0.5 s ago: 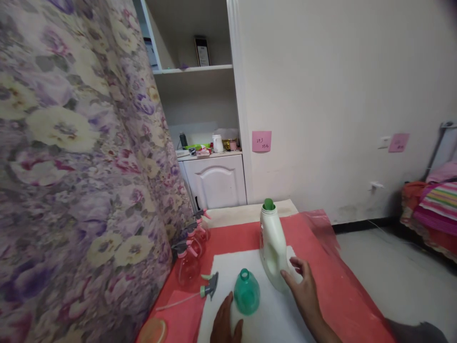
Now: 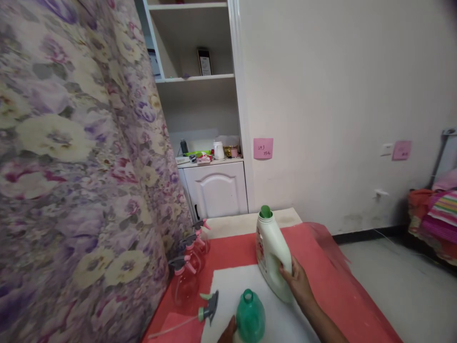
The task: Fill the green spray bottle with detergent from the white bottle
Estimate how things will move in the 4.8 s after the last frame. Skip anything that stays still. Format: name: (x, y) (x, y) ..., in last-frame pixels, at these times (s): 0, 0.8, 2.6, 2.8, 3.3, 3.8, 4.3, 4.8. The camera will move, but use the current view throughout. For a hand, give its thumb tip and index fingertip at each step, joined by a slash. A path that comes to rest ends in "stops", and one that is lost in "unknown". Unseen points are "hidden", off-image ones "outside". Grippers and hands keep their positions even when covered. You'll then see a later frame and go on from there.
green spray bottle body: (251, 317) (251, 317) outside outside outside outside outside outside
grey spray trigger head with tube: (209, 308) (209, 308) (211, 307) (215, 301) (235, 271) (259, 278) (281, 307) (284, 307)
right hand: (281, 266)/(281, 258) (299, 334)/(294, 320) outside/(284, 316) outside/(284, 316) stops

